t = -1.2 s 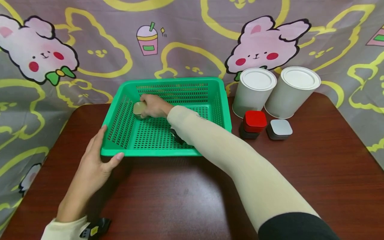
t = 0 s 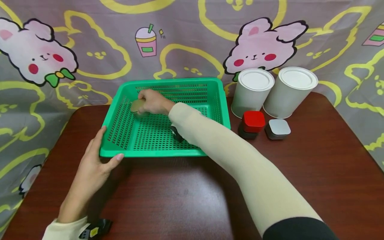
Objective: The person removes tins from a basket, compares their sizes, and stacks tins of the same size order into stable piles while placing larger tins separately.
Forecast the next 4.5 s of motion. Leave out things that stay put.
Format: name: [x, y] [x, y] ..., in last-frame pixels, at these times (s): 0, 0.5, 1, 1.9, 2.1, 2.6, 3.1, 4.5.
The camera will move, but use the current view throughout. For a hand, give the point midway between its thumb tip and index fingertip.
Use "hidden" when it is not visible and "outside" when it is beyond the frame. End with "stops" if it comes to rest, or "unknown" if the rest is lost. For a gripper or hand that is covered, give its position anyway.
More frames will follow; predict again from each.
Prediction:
small gold square tin: [139, 107] [140, 106] [143, 101] [204, 89] [223, 91] [262, 98] [289, 112] [286, 126]
right hand: [137, 105] [137, 103] [141, 99] [202, 85] [222, 86] [261, 94] [288, 109] [286, 123]

